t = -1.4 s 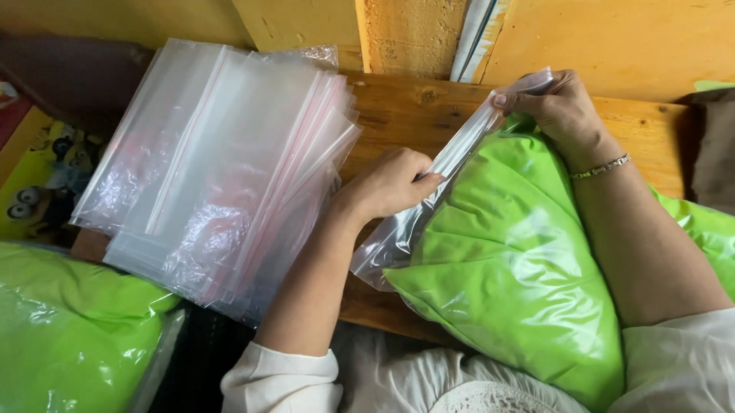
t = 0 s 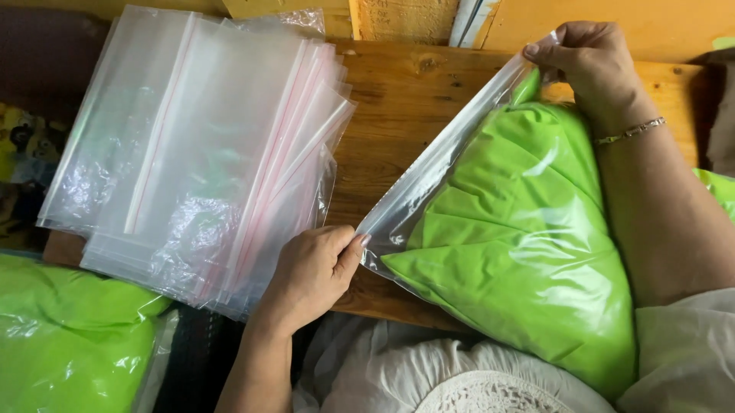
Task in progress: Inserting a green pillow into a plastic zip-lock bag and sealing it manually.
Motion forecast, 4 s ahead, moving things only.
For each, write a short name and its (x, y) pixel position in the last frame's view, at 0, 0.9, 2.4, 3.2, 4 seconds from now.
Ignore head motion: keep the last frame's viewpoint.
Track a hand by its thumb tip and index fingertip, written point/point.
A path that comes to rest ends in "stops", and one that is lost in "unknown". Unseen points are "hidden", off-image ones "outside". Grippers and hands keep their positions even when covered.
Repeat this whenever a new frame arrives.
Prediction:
green pillow in clear zip-lock bag: (523, 229) (568, 272) (532, 267) (530, 271) (533, 282)
left hand: (363, 241)/(337, 265) (431, 246)/(418, 188) (476, 146)/(459, 108) (533, 275)/(527, 203) (508, 371)/(498, 238)

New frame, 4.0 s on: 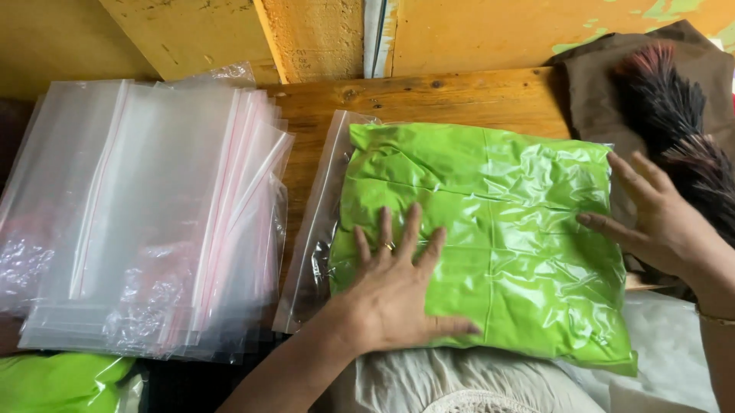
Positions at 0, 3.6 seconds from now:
green pillow in clear zip-lock bag: (473, 239) outside
left hand: (473, 316)/(439, 214) outside
right hand: (585, 223)/(603, 159) (173, 251)/(137, 211)

